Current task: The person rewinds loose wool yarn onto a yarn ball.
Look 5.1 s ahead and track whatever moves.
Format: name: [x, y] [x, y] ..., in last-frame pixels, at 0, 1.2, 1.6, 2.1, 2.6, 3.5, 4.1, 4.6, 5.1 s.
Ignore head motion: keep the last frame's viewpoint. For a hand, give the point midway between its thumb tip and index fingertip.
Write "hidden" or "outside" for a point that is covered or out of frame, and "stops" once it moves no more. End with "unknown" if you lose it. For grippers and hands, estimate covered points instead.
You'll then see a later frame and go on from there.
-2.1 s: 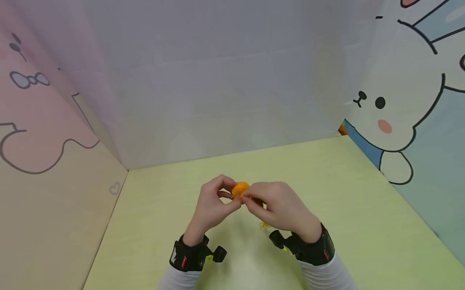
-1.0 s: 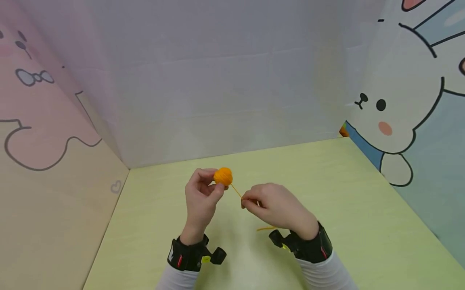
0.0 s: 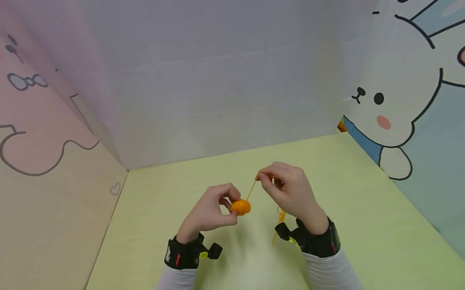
orange yarn ball: [241, 207] [233, 185] [232, 183] [247, 198] [232, 182] [250, 196] [233, 177] [230, 175] [253, 203]
left hand: [236, 209] [231, 183] [233, 183] [247, 200] [229, 183] [249, 197] [231, 178] [230, 175] [252, 204]
right hand: [257, 180] [240, 207] [240, 202] [247, 185] [241, 192] [255, 182] [244, 200] [255, 201] [265, 176]

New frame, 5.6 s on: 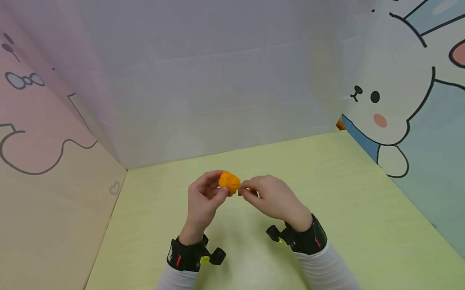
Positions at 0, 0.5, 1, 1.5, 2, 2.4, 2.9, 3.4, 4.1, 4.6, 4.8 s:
orange yarn ball: [230, 182] [235, 178] [249, 190] [232, 179] [230, 175] [247, 193] [236, 185] [223, 172] [252, 191] [236, 180] [227, 172]
left hand: [227, 182] [235, 179] [246, 190] [230, 178] [229, 178] [245, 196] [234, 184] [222, 173] [249, 193] [233, 180] [225, 173]
right hand: [240, 193] [241, 195] [251, 178] [241, 196] [244, 197] [254, 182] [242, 191] [238, 204] [253, 179] [244, 191] [241, 201]

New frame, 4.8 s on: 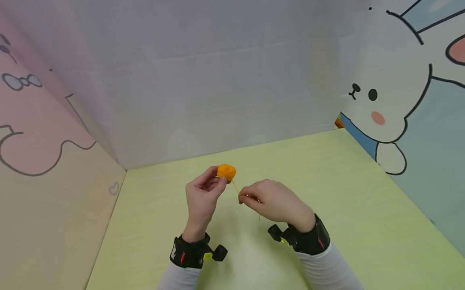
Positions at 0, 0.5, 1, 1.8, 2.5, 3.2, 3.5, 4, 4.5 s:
orange yarn ball: [226, 172] [239, 180] [254, 195] [241, 180] [243, 190] [235, 179] [221, 170] [233, 172] [253, 192]
left hand: [223, 174] [238, 182] [250, 198] [236, 183] [243, 192] [233, 179] [220, 170] [233, 173] [248, 188]
right hand: [240, 201] [246, 194] [255, 176] [246, 198] [245, 195] [248, 177] [252, 179] [240, 199] [253, 177]

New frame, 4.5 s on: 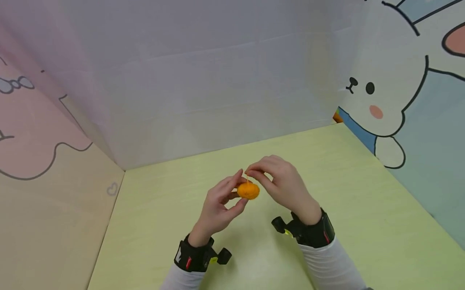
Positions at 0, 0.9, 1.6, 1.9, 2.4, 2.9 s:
orange yarn ball: [248, 190] [238, 177] [238, 183] [232, 182] [246, 178] [248, 175]
left hand: [243, 187] [237, 176] [238, 183] [233, 179] [243, 175] [234, 175]
right hand: [247, 175] [243, 187] [238, 181] [233, 181] [240, 177] [243, 177]

